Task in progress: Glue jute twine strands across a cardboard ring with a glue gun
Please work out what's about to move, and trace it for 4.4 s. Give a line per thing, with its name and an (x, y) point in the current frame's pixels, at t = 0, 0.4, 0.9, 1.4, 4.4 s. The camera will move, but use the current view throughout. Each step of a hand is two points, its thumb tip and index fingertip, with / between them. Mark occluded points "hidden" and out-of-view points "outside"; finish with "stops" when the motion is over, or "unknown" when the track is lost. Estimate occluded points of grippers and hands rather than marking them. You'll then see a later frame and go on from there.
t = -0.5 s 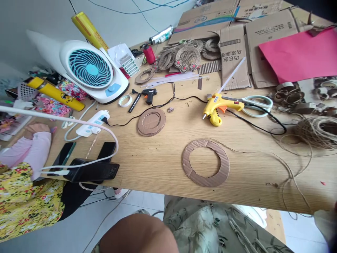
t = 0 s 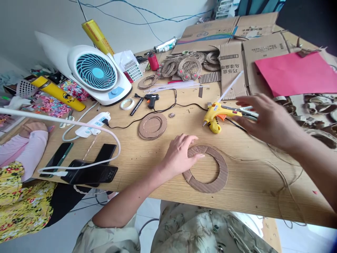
yellow hot glue gun: (218, 112) (218, 112) (228, 106) (219, 122) (235, 107)
jute twine strand: (247, 160) (247, 160) (236, 159) (236, 159) (253, 168)
left hand: (201, 155)/(198, 140) (200, 156)/(195, 147) (197, 148)/(195, 147) (197, 155)/(191, 149) (209, 159)/(212, 156)

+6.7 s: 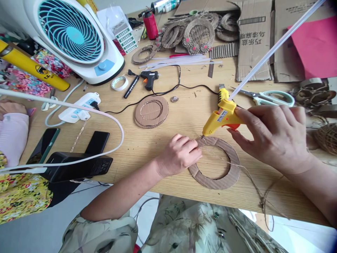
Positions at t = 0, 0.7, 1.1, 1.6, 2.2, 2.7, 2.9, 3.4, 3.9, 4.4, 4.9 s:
right hand: (231, 131)/(237, 105) (234, 130)/(236, 110) (234, 130)/(237, 111) (234, 130)/(237, 111) (237, 129)/(237, 106) stops

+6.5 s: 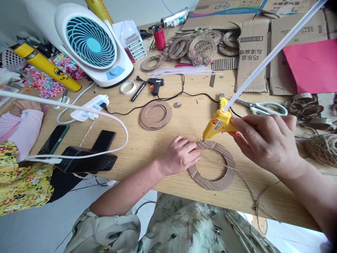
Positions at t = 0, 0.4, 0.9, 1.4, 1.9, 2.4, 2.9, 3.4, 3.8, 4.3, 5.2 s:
yellow hot glue gun: (220, 124) (217, 124) (223, 123) (239, 113) stops
jute twine strand: (234, 169) (234, 169) (234, 169) (234, 176) (237, 183) (252, 172) stops
left hand: (201, 157)/(197, 154) (201, 157)/(197, 153) (200, 156)/(197, 153) (199, 157)/(201, 156) (201, 158)/(199, 141) (200, 157)/(201, 144) (198, 156)/(202, 144) (198, 155)/(205, 144) (197, 154)/(206, 144) (197, 155)/(202, 141) (197, 155)/(204, 142)
right hand: (232, 133)/(231, 117) (231, 134)/(229, 117) (237, 133)/(235, 117) (243, 123)/(250, 109) (220, 150)/(209, 148) (220, 152)/(215, 150) stops

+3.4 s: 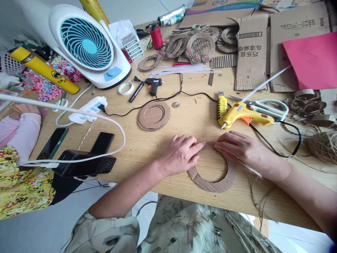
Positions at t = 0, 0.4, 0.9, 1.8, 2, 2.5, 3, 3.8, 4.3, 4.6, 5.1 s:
jute twine strand: (252, 171) (252, 171) (253, 172) (253, 173) (252, 173) (252, 173) (258, 162) (252, 163) (248, 171) (249, 169) (250, 173)
left hand: (198, 155)/(205, 144) (197, 154)/(206, 144) (197, 155)/(201, 141) (197, 155)/(204, 142) (197, 155)/(204, 145) (197, 155)/(206, 144) (192, 154)/(202, 136) (206, 151)/(210, 138) (209, 149)/(215, 136) (210, 145)/(210, 145) (235, 155)/(234, 152)
right hand: (220, 151)/(216, 151) (220, 151)/(214, 151) (220, 152)/(215, 152) (220, 152)/(214, 152) (219, 152)/(214, 151) (220, 152)/(214, 151) (234, 148)/(231, 145) (235, 151)/(232, 152) (234, 151)/(229, 151) (255, 123)/(252, 116) (239, 123)/(244, 109)

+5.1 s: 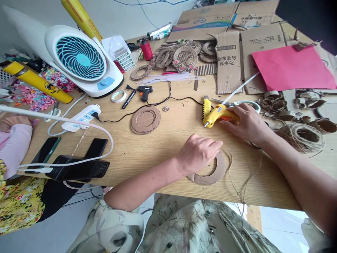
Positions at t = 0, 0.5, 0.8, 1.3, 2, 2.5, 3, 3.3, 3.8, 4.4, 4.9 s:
yellow hot glue gun: (220, 113) (222, 115) (216, 113) (208, 116) (203, 122) (201, 123) stops
jute twine strand: (230, 164) (228, 167) (204, 170) (195, 177) stops
left hand: (217, 150)/(218, 148) (211, 147)/(211, 149) (186, 154)/(188, 155) (186, 154)/(185, 152) stops
right hand: (221, 122)/(224, 110) (224, 123)/(227, 112) (220, 126)/(222, 112) (215, 132)/(216, 113) (211, 133)/(213, 118) (212, 133)/(211, 119) (213, 133)/(210, 121) (212, 132)/(209, 121) (213, 132)/(209, 119) (214, 131)/(211, 120) (214, 131)/(211, 122)

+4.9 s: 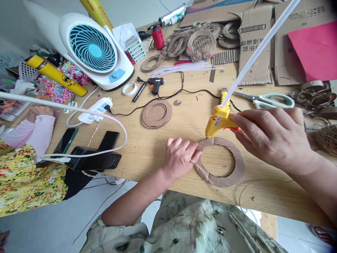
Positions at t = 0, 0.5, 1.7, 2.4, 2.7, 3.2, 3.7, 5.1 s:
yellow hot glue gun: (220, 121) (221, 122) (221, 121) (222, 120) (224, 120) (231, 117) (235, 106) (237, 108)
jute twine strand: (206, 176) (206, 176) (206, 176) (206, 176) (207, 175) (207, 176) (212, 178) (223, 172)
left hand: (201, 151)/(196, 147) (201, 151)/(196, 147) (201, 151)/(196, 147) (201, 151)/(196, 147) (201, 151)/(196, 147) (201, 151)/(196, 146) (202, 152)/(197, 133) (201, 151)/(207, 141)
right hand: (234, 129)/(233, 117) (234, 129)/(234, 117) (236, 129)/(236, 117) (239, 128)/(234, 117) (240, 128)/(236, 115) (248, 126)/(242, 110) (241, 118)/(244, 103) (222, 140)/(217, 141)

